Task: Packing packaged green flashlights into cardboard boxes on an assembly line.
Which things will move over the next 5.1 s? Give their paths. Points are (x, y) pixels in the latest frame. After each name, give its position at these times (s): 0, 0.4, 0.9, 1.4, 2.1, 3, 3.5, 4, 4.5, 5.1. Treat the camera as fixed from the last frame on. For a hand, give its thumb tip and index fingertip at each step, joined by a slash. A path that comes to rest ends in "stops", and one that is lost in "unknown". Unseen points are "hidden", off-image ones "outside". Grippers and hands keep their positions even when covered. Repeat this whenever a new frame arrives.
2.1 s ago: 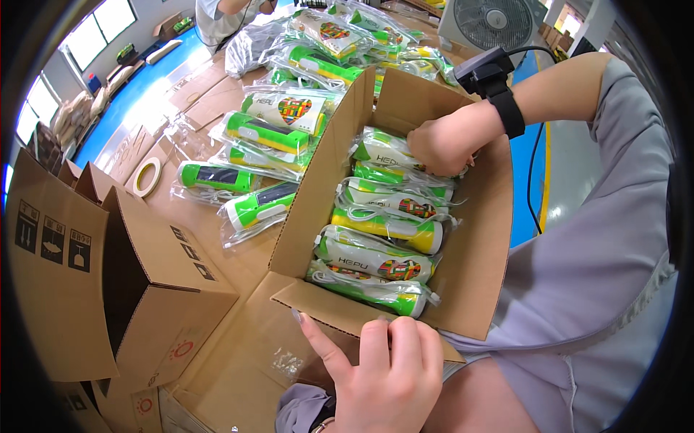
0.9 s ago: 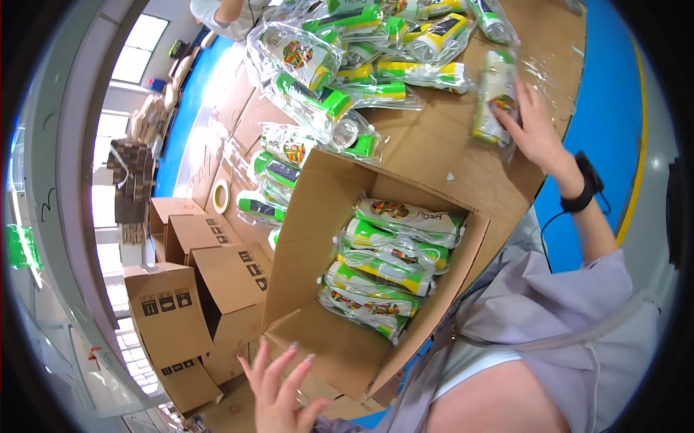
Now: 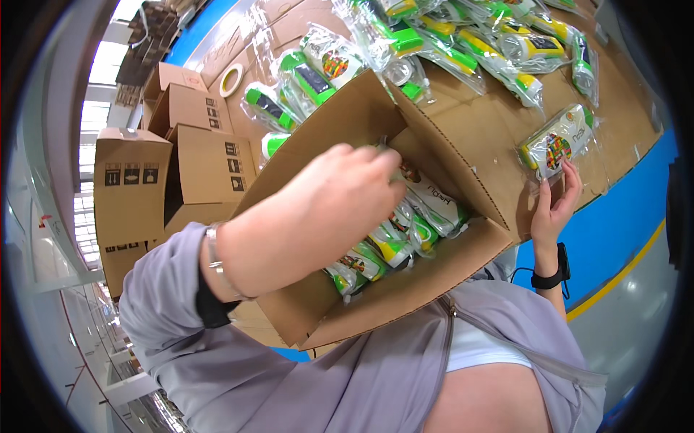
open cardboard packing box: (374, 222) (375, 225) (372, 227) (376, 217) (362, 219) (359, 219) (348, 217) (339, 220) (330, 219) (329, 214)
bagged green and white flashlight: (363, 260) (363, 260) (363, 260) (344, 237) (343, 239) (343, 237) (332, 227) (327, 225) (314, 224) (315, 222)
left hand: (365, 214)/(377, 200) (323, 233)/(322, 215) (309, 220)/(307, 204) (328, 230)/(291, 249) (347, 239)/(332, 227) (356, 234)/(322, 221) (343, 229)/(317, 219) (344, 242)/(329, 216) (321, 242)/(286, 250) (360, 226)/(326, 241)
right hand: (546, 180)/(562, 164) (547, 177)/(560, 161) (548, 177)/(558, 162) (547, 177)/(557, 161) (434, 273)/(468, 181) (431, 240)/(459, 191) (429, 241)/(452, 200) (431, 243)/(437, 199) (430, 247)/(427, 200) (426, 258)/(455, 203)

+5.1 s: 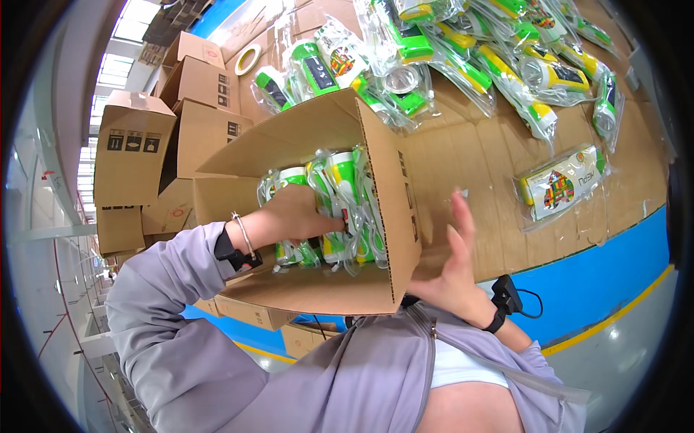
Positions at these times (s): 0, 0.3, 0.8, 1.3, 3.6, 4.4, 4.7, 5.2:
open cardboard packing box: (317, 208) (317, 208) (310, 207) (313, 206) (304, 209) (366, 231) stops
bagged green and white flashlight: (298, 214) (342, 235) stops
bagged green and white flashlight: (561, 183) (561, 183) (561, 183) (561, 183) (561, 183) (565, 183) (565, 168) (625, 231)
left hand: (341, 226)/(306, 235) (343, 224)/(310, 233) (331, 231)/(299, 228) (366, 209)/(344, 216) (327, 233)/(312, 182) (180, 325)/(175, 299) (174, 319)/(173, 293) (206, 252)/(193, 234)
right hand: (397, 271)/(433, 225) (371, 291)/(386, 289) (398, 288)/(414, 295) (390, 293)/(404, 296) (396, 291)/(410, 299) (568, 175)/(574, 181) (558, 159)/(569, 158) (586, 227)/(633, 185)

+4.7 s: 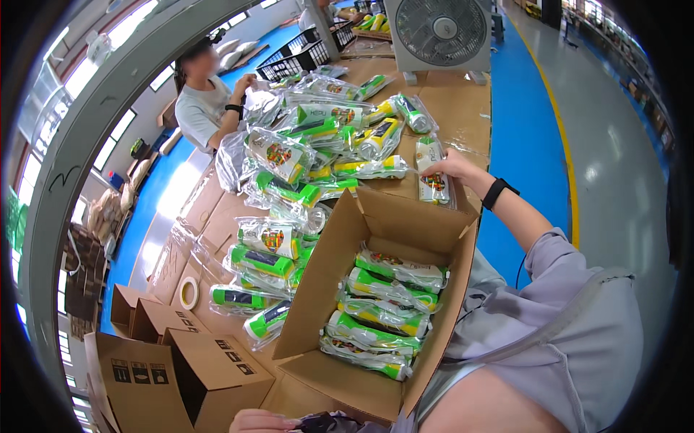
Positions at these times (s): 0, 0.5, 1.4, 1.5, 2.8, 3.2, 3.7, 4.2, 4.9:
open cardboard packing box: (380, 303) (380, 303) (381, 307) (382, 308) (377, 312) (377, 312) (377, 302) (370, 304) (345, 346)
bagged green and white flashlight: (432, 170) (457, 129) (417, 239) (416, 237) (411, 251) (385, 259) stops
bagged green and white flashlight: (276, 154) (276, 154) (276, 154) (276, 154) (276, 154) (276, 154) (283, 149) (279, 184) (315, 304)
left hand: outside (296, 380)/(277, 365) (324, 349)/(303, 322) (324, 349)/(302, 322) (321, 353)/(301, 325) (321, 349)/(299, 322) (314, 345)/(295, 317) (314, 341)/(294, 314) (310, 344)/(229, 303)
right hand: (425, 173)/(430, 165) (451, 161)/(443, 121) (415, 245)/(417, 236) (415, 243)/(419, 235) (397, 247)/(391, 239) (347, 263)/(359, 236) (282, 143)/(295, 130) (307, 185)/(286, 167) (341, 258)/(301, 240)

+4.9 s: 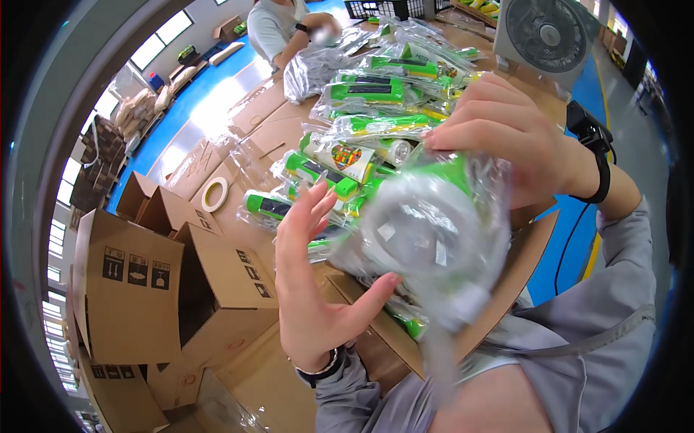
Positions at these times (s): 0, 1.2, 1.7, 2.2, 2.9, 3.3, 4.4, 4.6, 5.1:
open cardboard packing box: (445, 281) (437, 260) (435, 257) (439, 259) (434, 271) (425, 276) (409, 272) (407, 268) (416, 271)
bagged green and white flashlight: (434, 222) (461, 248) (435, 238) (427, 257) (399, 306) (397, 305) (401, 300) (400, 297) (395, 303)
left hand: (390, 273)/(316, 197) (361, 300)/(347, 251) (358, 302)/(346, 252) (360, 307)/(339, 253) (369, 329)/(349, 245) (359, 322)/(348, 243) (364, 315)/(357, 240) stops
right hand: (466, 183)/(448, 144) (458, 259)/(453, 239) (467, 247)/(444, 224) (446, 263)/(446, 234) (401, 335)/(429, 306) (420, 338)/(377, 255) (385, 296)/(396, 253) (399, 305)/(421, 282) (353, 217)/(380, 217)

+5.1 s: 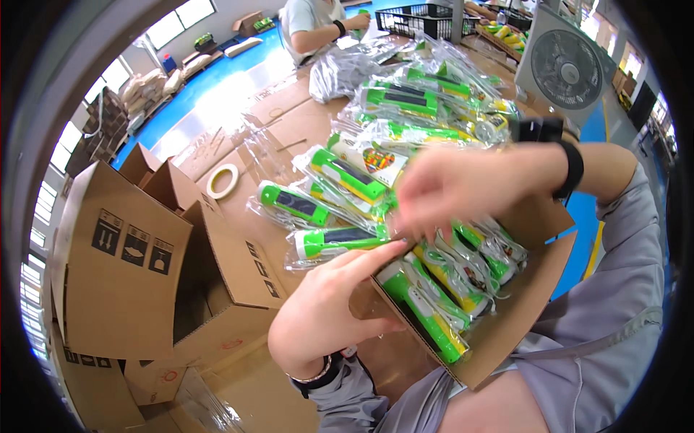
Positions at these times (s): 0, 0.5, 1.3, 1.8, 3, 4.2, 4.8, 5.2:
bagged green and white flashlight: (423, 135) (418, 131) (422, 130) (363, 236) (532, 196) (449, 296) (446, 292) (440, 299)
left hand: (396, 322)/(405, 241) (401, 326)/(405, 242) (391, 309)/(324, 188) (349, 234)/(264, 202) (398, 339)/(372, 220) (408, 336)/(413, 222) (303, 206)/(299, 195) (315, 218)/(284, 237)
right hand: (405, 217)/(425, 221) (442, 162)/(413, 119) (470, 186)/(429, 144) (421, 259)/(389, 173) (528, 215)/(507, 186) (443, 300)/(452, 271) (441, 308)/(445, 272) (441, 314)/(444, 277)

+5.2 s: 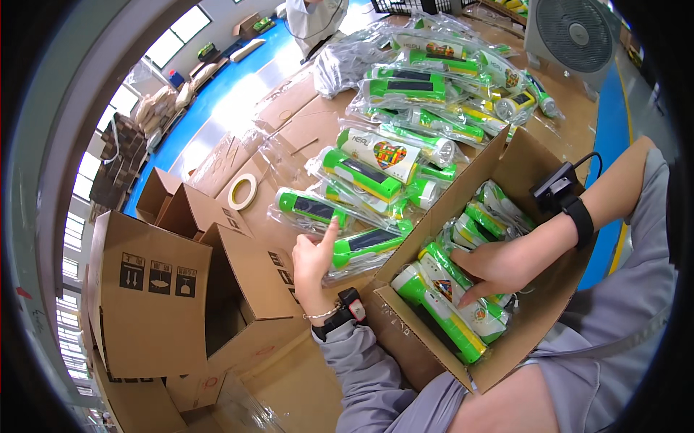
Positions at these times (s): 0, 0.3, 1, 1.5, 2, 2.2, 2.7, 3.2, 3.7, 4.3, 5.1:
bagged green solar flashlight: (369, 244) (380, 241) (261, 251) (389, 330) (525, 294) (532, 324) (507, 257) (521, 228) (494, 262) (476, 261) (479, 258)
left hand: (340, 215)/(313, 235) (377, 272)/(365, 249) (293, 273)/(215, 256) (420, 297)/(291, 256) (427, 296)/(325, 220) (438, 307)/(331, 242) (457, 331)/(396, 228) (397, 241)/(376, 210) (408, 239)/(405, 223) (328, 199)/(324, 217) (312, 201)/(321, 205)
right hand: (463, 306)/(469, 267) (463, 302)/(469, 260) (397, 203)/(362, 168) (444, 259)/(404, 215) (477, 244)/(449, 199) (474, 252)/(436, 216) (531, 230)/(503, 224) (513, 245)/(529, 208) (498, 255)/(469, 235) (474, 259)/(469, 234) (465, 254)/(484, 233)

